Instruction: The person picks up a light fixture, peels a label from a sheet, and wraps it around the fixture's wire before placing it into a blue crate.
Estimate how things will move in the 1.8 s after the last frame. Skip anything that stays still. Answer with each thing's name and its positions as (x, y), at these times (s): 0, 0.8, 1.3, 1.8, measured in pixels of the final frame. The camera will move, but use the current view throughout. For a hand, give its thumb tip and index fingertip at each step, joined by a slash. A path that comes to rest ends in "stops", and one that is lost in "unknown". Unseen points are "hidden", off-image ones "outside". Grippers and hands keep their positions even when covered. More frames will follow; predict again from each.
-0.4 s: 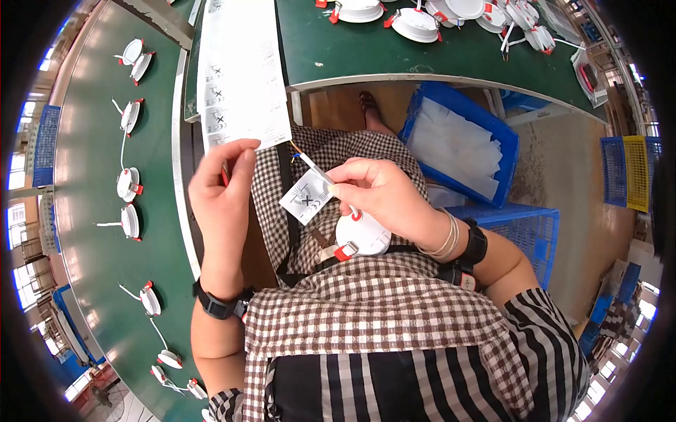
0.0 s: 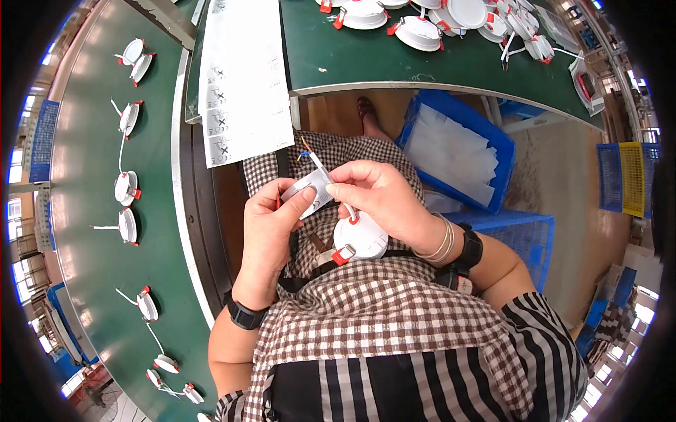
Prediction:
white round downlight with red clips and wire: (360, 236) (358, 223) (355, 216) (354, 208)
silver printed label: (307, 194) (317, 173) (315, 161) (314, 158)
left hand: (312, 190)/(310, 187) (359, 222)/(349, 200) (354, 213)/(347, 192) (353, 206)/(346, 185)
right hand: (330, 190)/(324, 187) (343, 156)/(336, 161) (347, 142)/(336, 148) (339, 134)/(330, 142)

